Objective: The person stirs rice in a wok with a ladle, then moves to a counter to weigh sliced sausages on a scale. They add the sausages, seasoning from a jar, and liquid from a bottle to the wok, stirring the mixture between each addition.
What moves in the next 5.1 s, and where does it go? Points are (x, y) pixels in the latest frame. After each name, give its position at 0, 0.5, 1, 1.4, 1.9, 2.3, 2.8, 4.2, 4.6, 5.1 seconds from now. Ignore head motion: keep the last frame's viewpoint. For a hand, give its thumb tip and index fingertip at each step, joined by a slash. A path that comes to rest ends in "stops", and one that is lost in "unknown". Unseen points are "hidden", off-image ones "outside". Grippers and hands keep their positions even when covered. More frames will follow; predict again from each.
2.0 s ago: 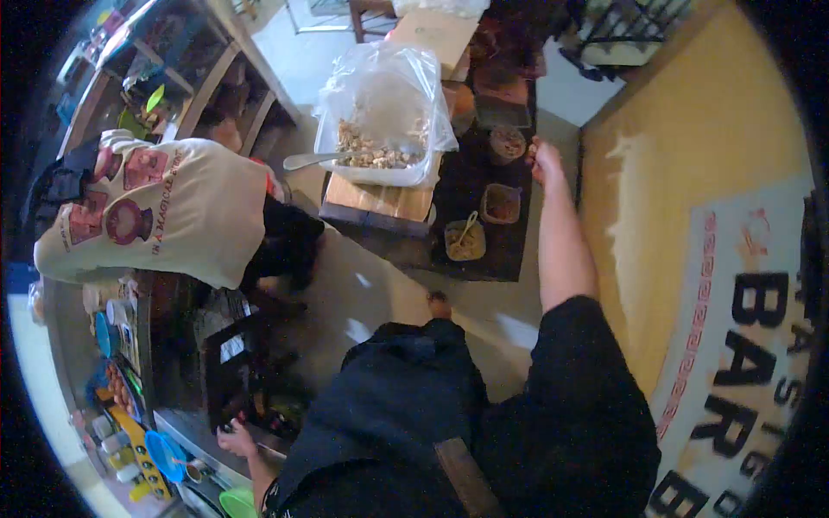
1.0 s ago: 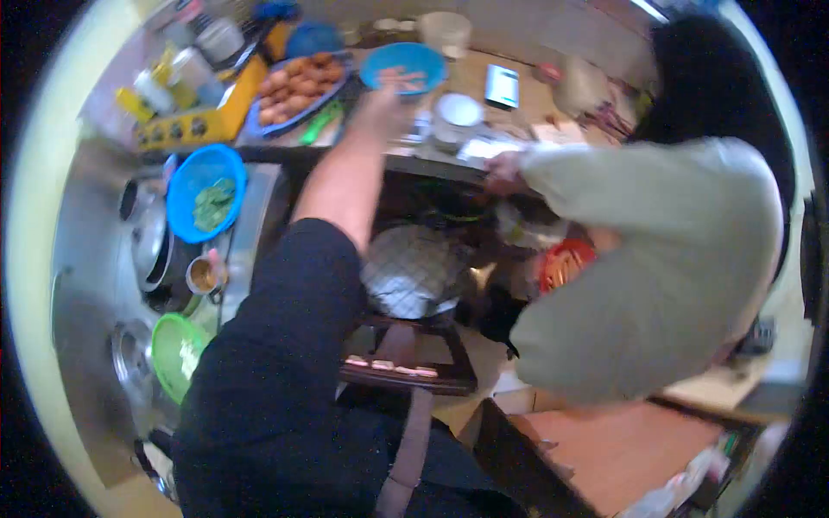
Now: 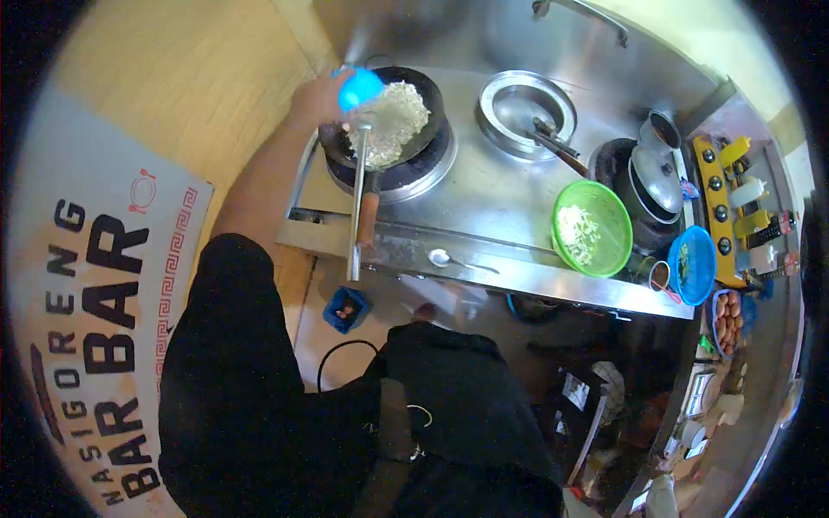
teal plastic bowl: (359, 89) (368, 75) (738, 345) (723, 395) stops
clear seasoning jar: (691, 435) (691, 435) (691, 435) (693, 434) (691, 414) (678, 406) (671, 411) (656, 312) (507, 210) (351, 147)
white jar lid: (697, 438) (697, 438) (697, 438) (699, 437) (698, 428) (689, 417) (686, 422) hidden hidden hidden
small teal spoon: hidden hidden hidden (714, 428) (714, 428) (714, 428) (714, 428) (714, 413) (524, 218) (358, 139)
left hand: (348, 107)/(348, 64) (365, 99)/(365, 68) (733, 334)/(729, 330) (723, 389)/(718, 384) (705, 398)/(698, 411) (691, 396)/(682, 412) (681, 402)/(671, 418) (674, 281)/(682, 295) (470, 170)/(502, 172) (317, 130)/(346, 126)
right hand: (535, 421)/(534, 420) (520, 427)/(532, 424) (691, 438)/(693, 449) (697, 433)/(706, 439) (698, 422)/(709, 423) (680, 424)/(695, 412) (678, 433)/(691, 418) (705, 415)/(708, 411) (566, 238)/(560, 226) (383, 147)/(381, 145)

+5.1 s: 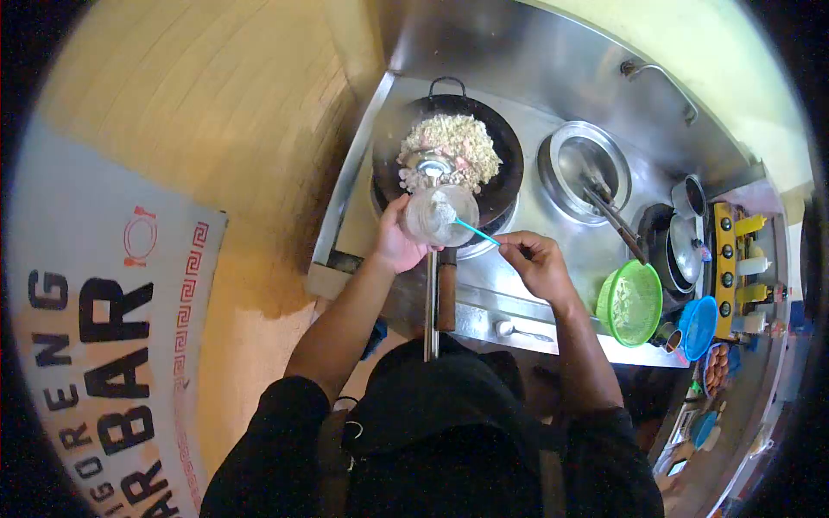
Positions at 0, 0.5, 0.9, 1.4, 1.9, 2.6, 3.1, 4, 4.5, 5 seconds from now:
clear seasoning jar: (439, 216) (373, 161) (369, 175) (409, 181) (419, 172) (376, 175) (413, 178) (392, 180) (401, 179) (405, 177)
small teal spoon: (471, 228) (487, 146) (484, 121) (436, 210) (454, 206) (427, 156) (449, 211) (421, 189) (441, 213) (443, 211)
left hand: (404, 193)/(440, 193) (355, 166)/(381, 160) (348, 177)/(377, 172) (383, 168)/(413, 163) (389, 164)/(415, 162) (353, 172)/(381, 165) (384, 167)/(414, 163) (369, 167)/(397, 161) (376, 165)/(405, 161) (379, 165)/(410, 162)
right hand: (503, 246)/(498, 240) (505, 160)/(502, 157) (504, 144)/(500, 135) (462, 214)/(456, 206) (479, 218)/(473, 213) (471, 168)/(464, 160) (475, 223)/(468, 218) (458, 207)/(454, 199) (468, 225)/(463, 222) (469, 224)/(463, 220)

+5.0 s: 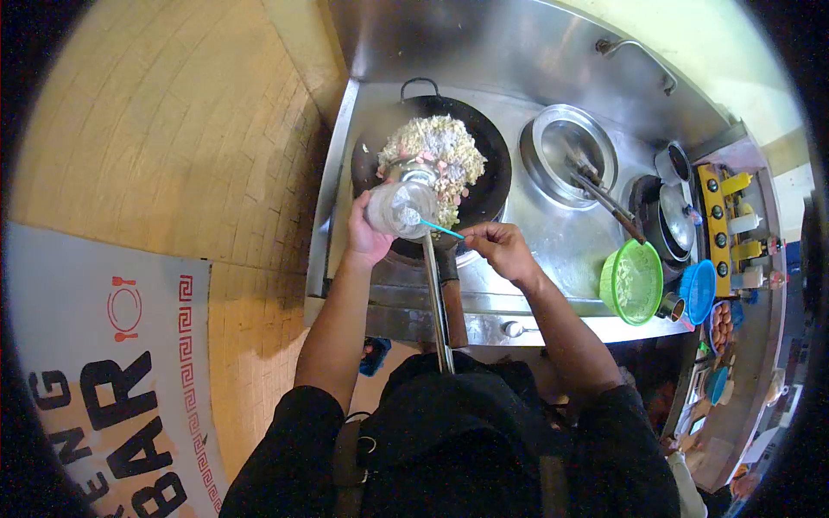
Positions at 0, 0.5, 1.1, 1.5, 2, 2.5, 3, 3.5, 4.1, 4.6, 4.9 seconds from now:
clear seasoning jar: (402, 208) (344, 206) (600, 310) (674, 377) (689, 405) (700, 413) (699, 421) stops
white jar lid: hidden hidden (703, 424) (694, 419) (724, 419) (725, 426) (709, 424) (723, 427) hidden hidden hidden
small teal spoon: (439, 228) (459, 193) (685, 412) (700, 403) (700, 403) (700, 403) hidden hidden hidden hidden hidden
long metal ladle: (431, 263) (431, 263) (431, 263) (431, 263) (431, 263) (431, 263) (431, 263) (431, 263) (423, 257) (465, 201) (504, 247)
left hand: (363, 188)/(394, 179) (309, 205)/(336, 187) (632, 312)/(637, 305) (696, 366)/(688, 373) (698, 392)/(692, 401) (708, 411)/(708, 405) (700, 428)/(710, 410) (503, 406)/(493, 412) (453, 353)/(454, 342) (456, 319)/(451, 314) (489, 331)/(484, 337)
right hand: (470, 239)/(463, 236) (488, 231)/(480, 214) (676, 415)/(680, 415) (690, 415)/(693, 422) (700, 412)/(707, 407) (707, 421)/(710, 416) (706, 419)/(709, 422) (687, 371)/(689, 360) (426, 319)/(445, 294) (500, 257)/(499, 219) (563, 311)/(550, 277)

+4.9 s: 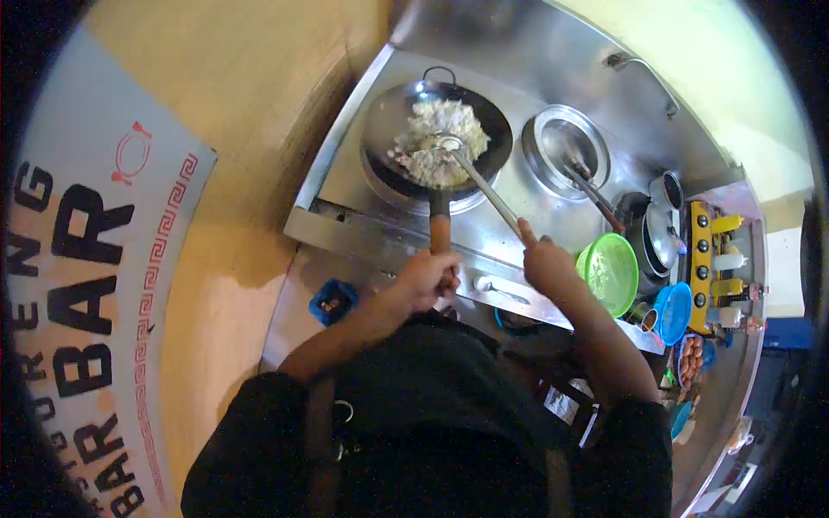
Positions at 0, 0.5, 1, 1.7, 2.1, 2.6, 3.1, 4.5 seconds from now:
long metal ladle: (487, 192) (514, 177) (471, 172) (460, 146) (499, 193) (481, 162) (460, 142) (514, 152)
left hand: (458, 255)/(453, 263) (451, 246)/(445, 255) (442, 232)/(440, 237) (435, 228)/(431, 233) (455, 239)/(450, 251) (429, 228)/(425, 230) (425, 229)/(421, 233) (437, 227)/(435, 232)
right hand: (533, 254)/(525, 219) (548, 231)/(546, 204) (505, 223)/(506, 203) (475, 194)/(480, 167) (525, 239)/(524, 205) (508, 222)/(512, 192) (472, 183)/(473, 165) (568, 219)/(555, 180)

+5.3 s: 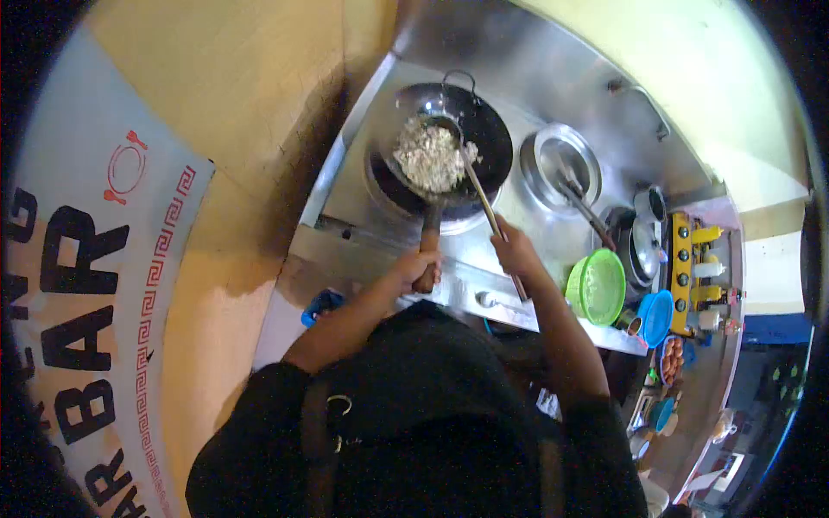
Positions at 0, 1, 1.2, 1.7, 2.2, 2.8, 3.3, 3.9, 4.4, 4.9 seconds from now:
long metal ladle: (482, 197) (460, 179) (488, 208) (492, 198) (486, 206) (463, 214) (499, 207) (501, 207) (514, 188) (470, 163)
black wok with wooden handle: (444, 142) (444, 141) (445, 156) (446, 144) (446, 158) (445, 143) (444, 146) (449, 159) (445, 146) (445, 142)
left hand: (442, 251)/(438, 250) (441, 249)/(436, 252) (459, 258)/(456, 267) (453, 254)/(449, 255) (468, 260)/(465, 267) (443, 253)/(440, 255) (451, 257)/(448, 258) (470, 264)/(467, 266) (456, 256)/(451, 256) (445, 257)/(439, 252)
right hand: (496, 231)/(498, 211) (488, 225)/(484, 193) (524, 266)/(516, 229) (511, 245)/(511, 215) (524, 276)/(522, 235) (498, 274)/(491, 238) (537, 269)/(526, 237) (548, 266)/(532, 233) (545, 238)/(539, 207) (492, 212)/(493, 182)

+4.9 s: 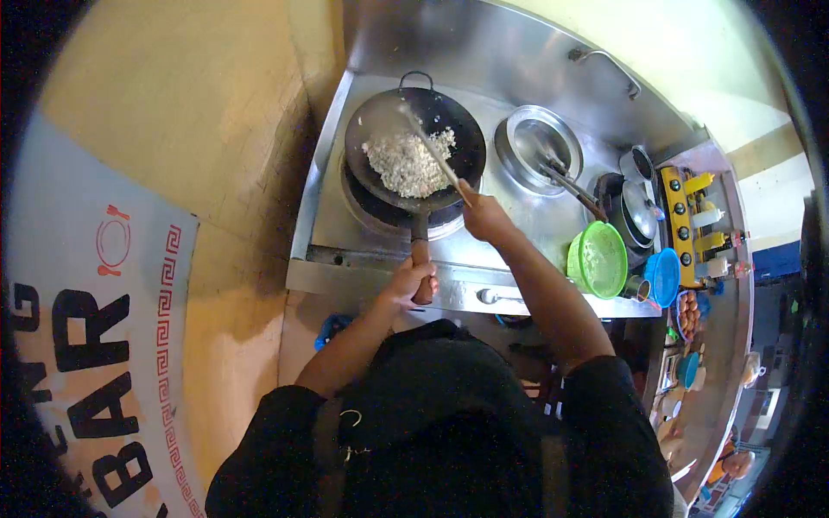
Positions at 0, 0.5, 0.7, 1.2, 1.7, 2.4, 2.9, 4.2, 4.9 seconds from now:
long metal ladle: (443, 166) (475, 197) (458, 183) (496, 221) (496, 221) (459, 216) (377, 218) (353, 198) (363, 207)
translucent sauce squeeze bottle: (712, 268) (712, 268) (712, 268) (712, 268) (713, 268) (638, 197) (492, 167) (488, 137) (465, 178)
left hand: (435, 265)/(429, 261) (433, 265)/(429, 256) (428, 261)/(427, 261) (433, 304)/(430, 311) (482, 296)/(474, 310) (501, 244)/(497, 257) (385, 281)/(373, 281) (349, 270)/(339, 268) (362, 278)/(352, 275)
right hand: (474, 211)/(469, 180) (511, 231)/(498, 203) (488, 225)/(486, 213) (702, 264)/(705, 271) (698, 265)/(705, 270) (639, 220)/(645, 189) (512, 178)/(500, 162) (502, 143)/(499, 131) (481, 178)/(477, 166)

